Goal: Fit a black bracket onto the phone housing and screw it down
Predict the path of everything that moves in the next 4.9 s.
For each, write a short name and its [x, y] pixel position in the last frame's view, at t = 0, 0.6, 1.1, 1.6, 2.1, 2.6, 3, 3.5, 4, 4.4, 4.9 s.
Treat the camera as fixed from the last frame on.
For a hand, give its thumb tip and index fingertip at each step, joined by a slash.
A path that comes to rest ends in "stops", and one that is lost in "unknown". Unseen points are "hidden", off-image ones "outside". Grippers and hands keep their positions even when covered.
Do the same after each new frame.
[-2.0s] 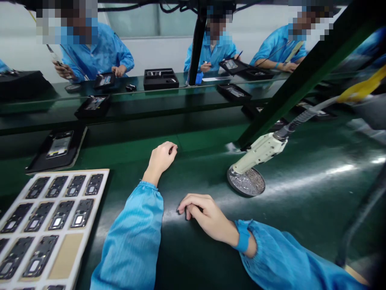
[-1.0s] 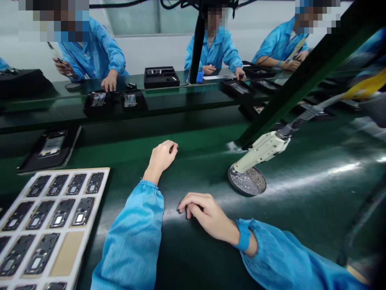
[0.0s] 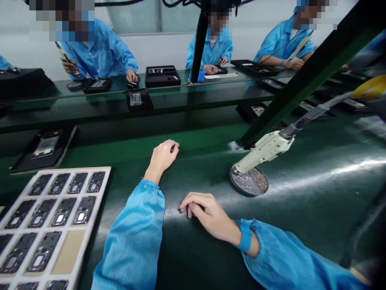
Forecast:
right hand: [182, 202]/[180, 212] [182, 202]/[180, 212] [182, 203]/[180, 212] [182, 202]/[180, 212] [182, 202]/[181, 212] [180, 203]/[180, 211] [180, 203]/[180, 211] [179, 203]/[180, 211] [179, 204]/[180, 211] [180, 203]/[180, 210] [183, 201]/[178, 204]

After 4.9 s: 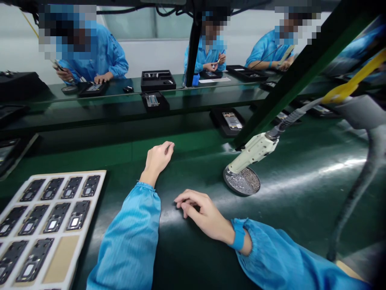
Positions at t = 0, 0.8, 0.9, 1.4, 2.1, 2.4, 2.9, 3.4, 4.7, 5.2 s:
black foam tray: [229, 122] [229, 122] [229, 122] [229, 122] [229, 122] [229, 122] [229, 122] [229, 122] outside outside
phone housing with white battery: [232, 121] [232, 121] [232, 121] [232, 121] [232, 121] [232, 121] [232, 121] [232, 121] [202, 289] outside
left hand: [177, 147]/[172, 147] [171, 147]/[166, 146] [173, 148]/[167, 146] [174, 148]/[169, 146] [175, 149]/[169, 147] [175, 149]/[170, 147] [200, 151]/[197, 146] [217, 144]/[212, 138] outside outside
right hand: [178, 203]/[174, 206] [181, 202]/[185, 203] [180, 205]/[183, 204] [181, 207]/[183, 206] [179, 208]/[184, 209] [178, 208]/[184, 210] [175, 206]/[181, 207] [174, 201]/[180, 206] unknown

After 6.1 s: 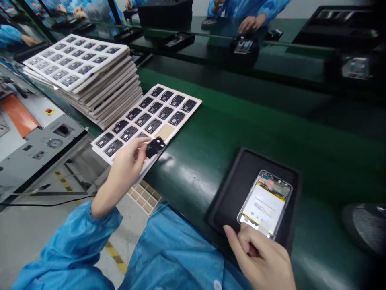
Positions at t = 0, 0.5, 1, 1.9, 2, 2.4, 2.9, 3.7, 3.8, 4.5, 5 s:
black bracket: [155, 147] [283, 215] [266, 187] [305, 162] [299, 165] [269, 191] [272, 191] stops
black foam tray: [256, 205] [255, 204] [255, 204] [231, 225] [230, 226] [240, 218] stops
left hand: [146, 146]/[151, 141] [268, 228]/[276, 204] [253, 188]/[268, 179] [219, 277]/[224, 278] [215, 266]/[224, 273] [251, 230]/[247, 223] [245, 211]/[250, 202] [258, 226]/[251, 197] stops

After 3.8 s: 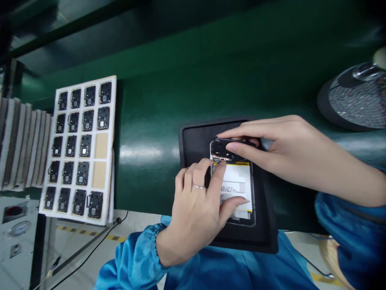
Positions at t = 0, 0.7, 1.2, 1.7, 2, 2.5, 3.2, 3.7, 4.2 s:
left hand: [241, 191]/[222, 163] [242, 192]/[224, 162] [241, 190]/[225, 162] [241, 191]/[224, 163] [242, 191]/[224, 163] [251, 194]/[225, 161] [238, 189]/[228, 158] [216, 157]/[222, 144] [217, 155]/[223, 145]
right hand: [226, 142]/[212, 140] [228, 143]/[213, 139] [229, 143]/[213, 139] [230, 144]/[213, 142] [230, 142]/[215, 141] [230, 142]/[216, 140] [230, 141]/[217, 136] [234, 143]/[219, 129] [247, 161]/[230, 145]

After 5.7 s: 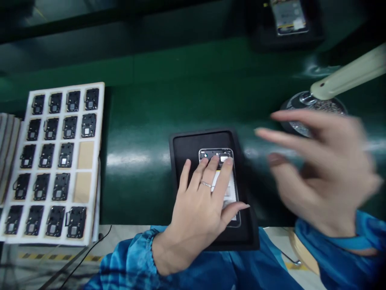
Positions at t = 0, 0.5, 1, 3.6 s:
cream electric screwdriver: [353, 74] outside outside [247, 161]
left hand: [242, 201]/[231, 161] [242, 196]/[231, 163] [218, 189]/[231, 160] [243, 192]/[238, 168]

